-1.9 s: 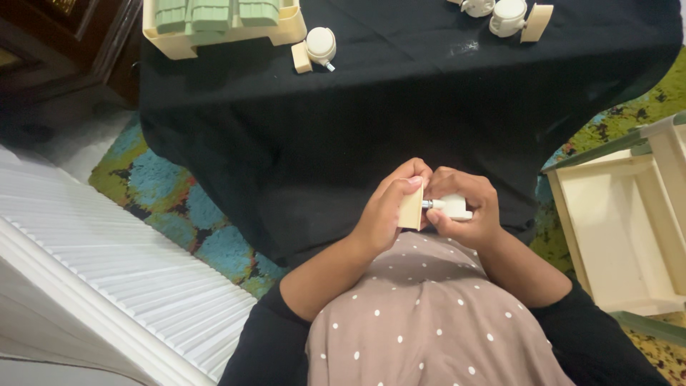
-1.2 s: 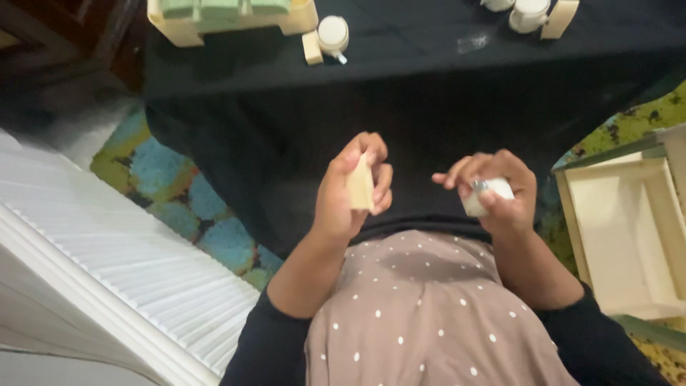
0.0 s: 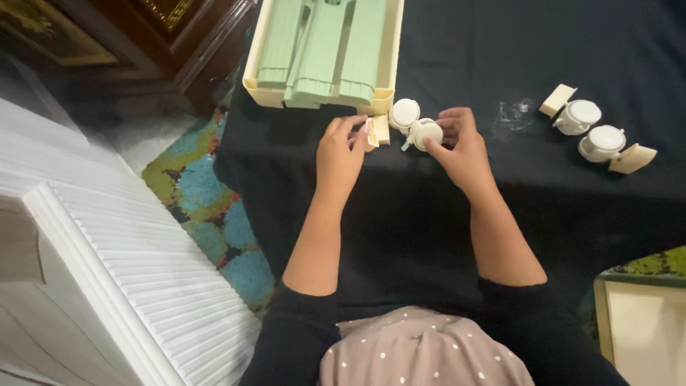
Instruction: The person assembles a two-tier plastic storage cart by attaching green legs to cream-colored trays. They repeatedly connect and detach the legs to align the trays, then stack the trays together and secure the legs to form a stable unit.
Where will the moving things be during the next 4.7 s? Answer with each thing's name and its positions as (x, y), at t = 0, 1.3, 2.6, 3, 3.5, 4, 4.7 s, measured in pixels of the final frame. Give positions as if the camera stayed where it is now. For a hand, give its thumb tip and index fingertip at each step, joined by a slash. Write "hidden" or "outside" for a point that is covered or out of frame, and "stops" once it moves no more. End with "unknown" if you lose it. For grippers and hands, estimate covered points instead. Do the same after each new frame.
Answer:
white caster wheel: (602, 143) hidden (494, 245) (503, 289) (525, 328) (508, 330) (511, 321)
cream wheel socket block: (633, 159) (633, 159) (475, 230) (470, 277) (490, 302) (474, 308) (466, 294)
left hand: (368, 127)/(366, 115) (540, 131)/(534, 102) (488, 231)/(489, 218) (492, 287)/(495, 275) (518, 348)/(520, 273) (493, 323)/(509, 282) (476, 280)/(489, 284)
right hand: (425, 139)/(440, 122) (534, 135)/(575, 98) (477, 241)/(477, 219) (474, 287)/(478, 269) (483, 312)/(516, 301) (473, 338)/(494, 301) (476, 314)/(499, 294)

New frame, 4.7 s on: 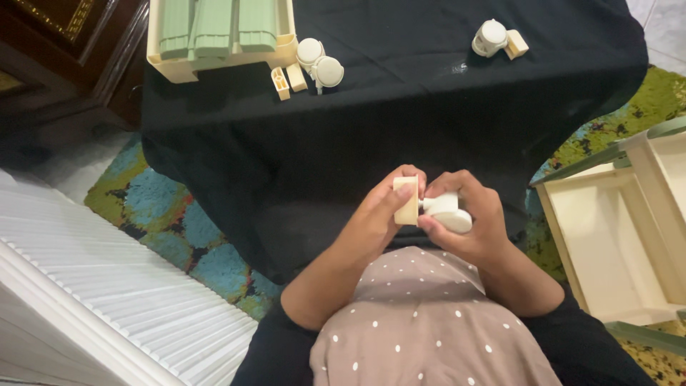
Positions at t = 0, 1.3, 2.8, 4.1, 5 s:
white caster wheel: (448, 212) (459, 216) (305, 72) (315, 75) (315, 75)
cream wheel socket block: (405, 200) (417, 203) (292, 65) stops
left hand: (409, 183)/(424, 186) (395, 183)/(421, 178) (284, 64)/(286, 52) (481, 79)/(478, 60) (483, 79)/(488, 40)
right hand: (421, 220)/(435, 194) (446, 220)/(459, 197) (316, 84)/(326, 70) (503, 55)/(520, 35) (494, 78)/(515, 38)

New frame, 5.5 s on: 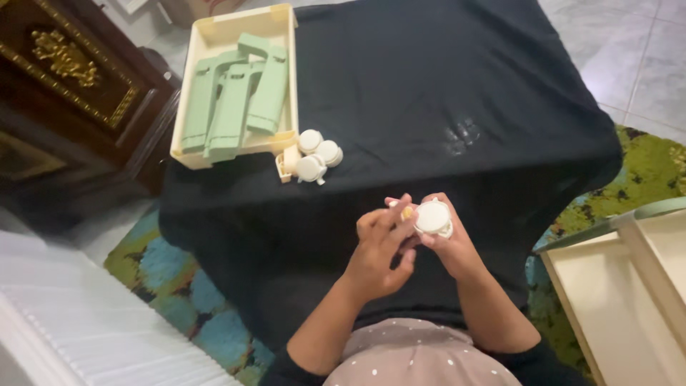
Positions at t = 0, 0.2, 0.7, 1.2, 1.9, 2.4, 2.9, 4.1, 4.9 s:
white caster wheel: (433, 218) (417, 227) (407, 238) (429, 273) (436, 273) (438, 280) (478, 285) (342, 149) (343, 152)
cream wheel socket block: (406, 213) (385, 223) (371, 238) (394, 261) (403, 261) (401, 271) (317, 255) (265, 164) (268, 156)
left hand: (411, 253)/(414, 214) (394, 236)/(381, 195) (385, 239)/(378, 221) (389, 247)/(407, 251) (409, 257)/(420, 248) (405, 261)/(419, 255) (315, 242)/(336, 242) (256, 156)/(261, 145) (306, 164)/(260, 144)
right hand: (424, 234)/(421, 205) (427, 239)/(406, 213) (435, 235)/(404, 208) (405, 279)/(425, 245) (416, 279)/(424, 253) (417, 287)/(425, 264) (465, 278)/(474, 261) (340, 152)/(341, 137) (329, 175)/(343, 117)

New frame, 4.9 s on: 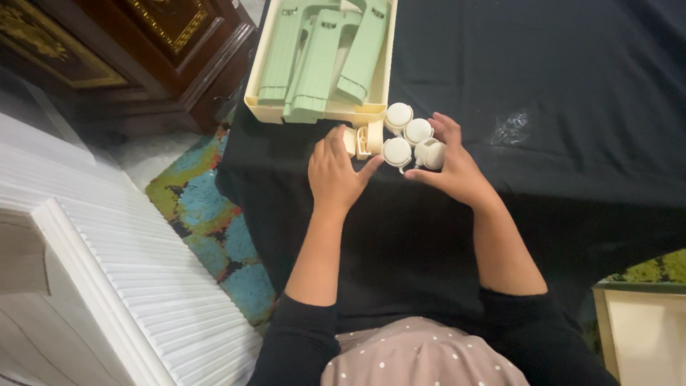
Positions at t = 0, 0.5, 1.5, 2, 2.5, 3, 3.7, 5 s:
white caster wheel: (430, 154) (425, 157) (449, 148) stops
two-tier cream and green cart: (646, 335) (646, 335) (646, 335) (646, 335) outside outside outside outside
left hand: (385, 157)/(341, 124) (394, 167)/(349, 126) (625, 289)/(638, 275) outside outside outside (661, 324)/outside outside
right hand: (406, 176)/(439, 114) (397, 169)/(428, 110) outside outside outside outside outside unknown

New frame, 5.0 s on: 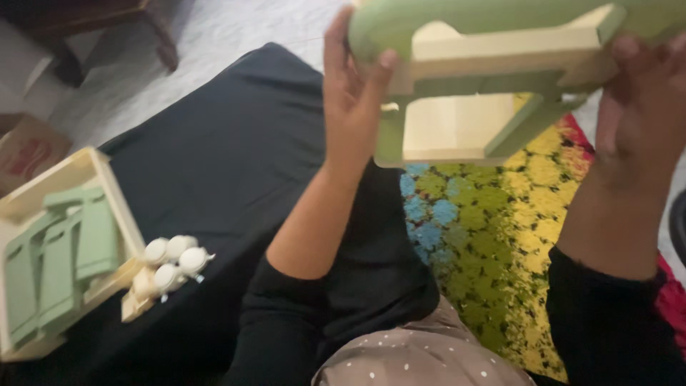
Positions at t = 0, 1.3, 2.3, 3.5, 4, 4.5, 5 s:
two-tier cream and green cart: (482, 80) (250, 109) (225, 113) (257, 107) (281, 91) stops
green cart handle: (504, 13) (184, 58) (177, 61) (187, 55) (219, 38) (211, 48) (212, 45)
left hand: (391, 62)/(363, 17) (128, 122)/(32, 115) (259, 70)/(238, 55) (122, 135)/(82, 114) (169, 130)/(122, 109) (161, 127)/(150, 110) (163, 123)/(150, 109)
right hand: (618, 57)/(648, 32) (287, 60)/(285, 35) (287, 66)/(277, 40) (289, 73)/(299, 31) (312, 44)/(334, 6) (197, 121)/(189, 103) (183, 109)/(188, 102)

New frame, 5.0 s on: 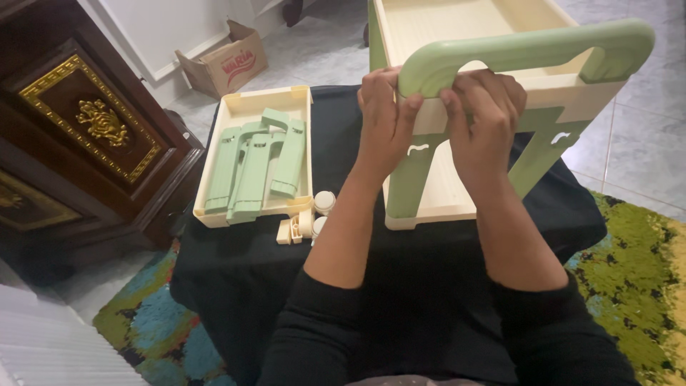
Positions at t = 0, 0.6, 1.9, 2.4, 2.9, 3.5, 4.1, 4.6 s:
two-tier cream and green cart: (488, 107) (486, 107) (475, 107) (446, 122) (446, 122) (446, 122) (446, 122) (467, 123)
green cart handle: (527, 47) (525, 48) (534, 25) (282, 98) (245, 146) (244, 155) (230, 162) (230, 162)
left hand: (417, 96)/(409, 78) (417, 91)/(405, 75) (400, 79)/(391, 56) (264, 128)/(263, 105) (236, 207)/(214, 188) (256, 199)/(232, 186) (335, 224)/(322, 203) (403, 202)/(378, 177)
right hand: (444, 91)/(450, 87) (444, 92)/(450, 83) (647, 51)/(670, 8) (486, 53)/(530, 20) (253, 228)/(228, 197) (258, 197)/(241, 181) (406, 212)/(411, 198) (547, 183)/(566, 163)

